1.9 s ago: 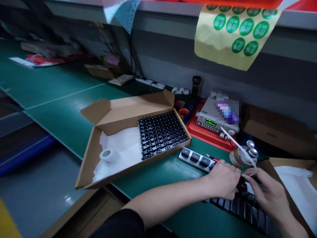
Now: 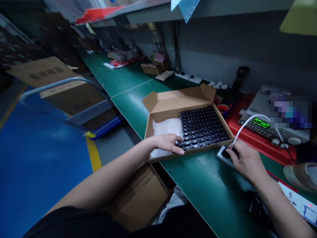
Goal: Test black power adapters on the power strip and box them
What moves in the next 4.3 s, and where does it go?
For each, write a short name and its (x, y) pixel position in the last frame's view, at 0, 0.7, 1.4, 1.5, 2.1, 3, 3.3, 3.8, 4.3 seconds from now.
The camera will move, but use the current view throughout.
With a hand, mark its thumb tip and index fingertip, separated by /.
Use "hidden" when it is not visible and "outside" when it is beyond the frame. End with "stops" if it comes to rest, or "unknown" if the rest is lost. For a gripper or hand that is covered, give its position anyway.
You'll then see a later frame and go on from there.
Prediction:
white test cable: (250, 119) (279, 126) (270, 120) (273, 121) (260, 126) (265, 131) (265, 131) (292, 144) (272, 127)
pair of black power adapters: (228, 153) (228, 153) (228, 153) (228, 153) (228, 153) (234, 158) (239, 162) (241, 162) (181, 128)
pair of black power adapters: hidden outside outside outside outside (292, 195) hidden hidden hidden
left hand: (184, 154)/(185, 145) (194, 142)/(189, 133) (240, 154)/(240, 154) (247, 156)/(245, 156) (251, 160)/(241, 158) (227, 159)/(234, 155) (236, 170)/(245, 157) (242, 175)/(244, 160) (186, 138)/(187, 120)
right hand: (229, 149)/(230, 151) (239, 164)/(241, 153) outside outside outside (304, 210)/(292, 192) (273, 176)/(270, 165) (267, 166)/(265, 167) (256, 168)/(257, 169)

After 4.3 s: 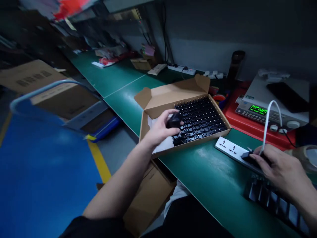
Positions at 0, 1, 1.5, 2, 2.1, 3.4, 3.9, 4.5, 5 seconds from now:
white test cable: (269, 112) (270, 116) (271, 114) (269, 114) (268, 114) (283, 124) (268, 113) (273, 112) (288, 121)
pair of black power adapters: (174, 121) (185, 137) (185, 137) (185, 137) (185, 137) hidden hidden hidden hidden
pair of black power adapters: (253, 159) (253, 159) (253, 159) (253, 159) (253, 159) (253, 159) (253, 159) (246, 158) (249, 155)
pair of black power adapters: (258, 192) (258, 192) (262, 195) (230, 153) (230, 147) (237, 150) hidden hidden hidden
left hand: (181, 131)/(181, 113) (218, 162)/(221, 149) (252, 204)/(264, 190) (226, 158)/(237, 154) (226, 150)/(236, 149) (233, 148)/(237, 151) unknown
right hand: (254, 156)/(255, 157) (256, 156)/(254, 158) (257, 158)/(256, 161) (258, 157)/(255, 160) (258, 157)/(255, 160) (261, 157)/(261, 158) (255, 157)/(256, 160) (258, 158)/(256, 161) (265, 155)/(266, 158)

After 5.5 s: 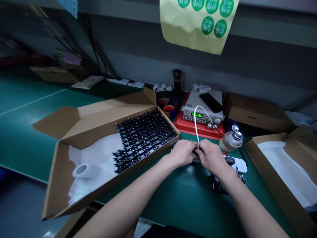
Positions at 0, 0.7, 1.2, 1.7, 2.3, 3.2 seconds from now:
white test cable: (196, 112) (194, 113) (193, 118) (193, 118) (232, 115) (190, 133)
pair of black power adapters: (197, 153) (196, 155) hidden hidden (203, 156) (206, 158)
left hand: (196, 155)/(194, 154) (195, 154)/(195, 153) (193, 156)/(194, 157) (191, 157)/(194, 156) (198, 159)/(197, 153) (204, 165)/(209, 151)
right hand: (198, 150)/(198, 152) (198, 149)/(198, 152) (198, 153)/(198, 156) (198, 153)/(197, 156) (214, 148)/(214, 148) (212, 152)/(210, 155)

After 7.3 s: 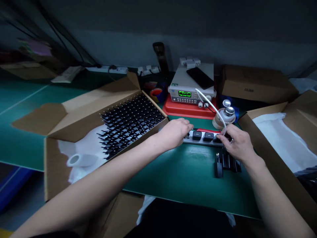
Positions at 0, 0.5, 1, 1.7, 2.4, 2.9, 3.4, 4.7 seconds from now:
white test cable: (214, 107) (211, 110) (212, 112) (191, 105) (167, 97) (163, 91) (164, 90) (166, 87)
pair of black power adapters: (213, 138) (213, 138) (218, 140) (223, 143) (187, 166) (88, 123) (97, 127) (93, 127)
left hand: (184, 133)/(190, 133) (194, 138)/(203, 126) (212, 147)/(216, 137) (218, 146)/(218, 137) (183, 186)/(189, 155) (85, 133)/(89, 121) (92, 136)/(106, 122) (162, 128)/(166, 131)

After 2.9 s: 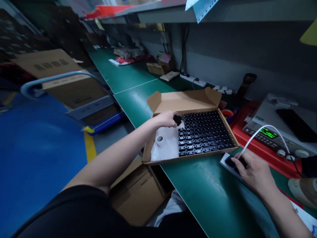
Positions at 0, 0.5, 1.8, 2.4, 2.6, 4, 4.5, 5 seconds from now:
white test cable: (260, 130) (262, 129) (266, 127) (265, 128) (264, 127) hidden hidden hidden
pair of black power adapters: (177, 120) (179, 124) (196, 133) (196, 133) (196, 133) hidden hidden hidden
pair of black power adapters: outside outside outside outside outside outside (281, 201) outside
left hand: (175, 127)/(178, 118) (176, 131)/(183, 123) (242, 163)/(242, 166) stops
right hand: (234, 158)/(235, 159) (234, 158)/(234, 160) outside outside outside outside (285, 201)/(273, 185) outside

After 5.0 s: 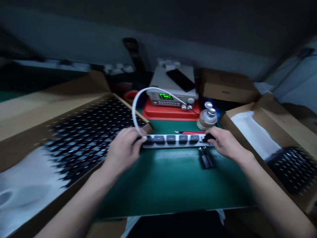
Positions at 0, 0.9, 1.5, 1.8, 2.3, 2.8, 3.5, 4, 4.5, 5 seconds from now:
white test cable: hidden (142, 90) (140, 93) (144, 93) (143, 94) (181, 84) (146, 96) (147, 96) (183, 84) (156, 115)
pair of black power adapters: (154, 140) (154, 140) (152, 140) (147, 139) (158, 145) (161, 141) (160, 145) (159, 144) (161, 141) (92, 155)
right hand: (208, 138)/(203, 134) (201, 141)/(195, 134) (150, 135)/(150, 136) (153, 137)/(153, 139) (154, 137)/(154, 140) (167, 124)/(168, 124) (153, 137)/(154, 140) (153, 138)/(154, 141) (167, 126)/(168, 125) (166, 136)/(163, 132)

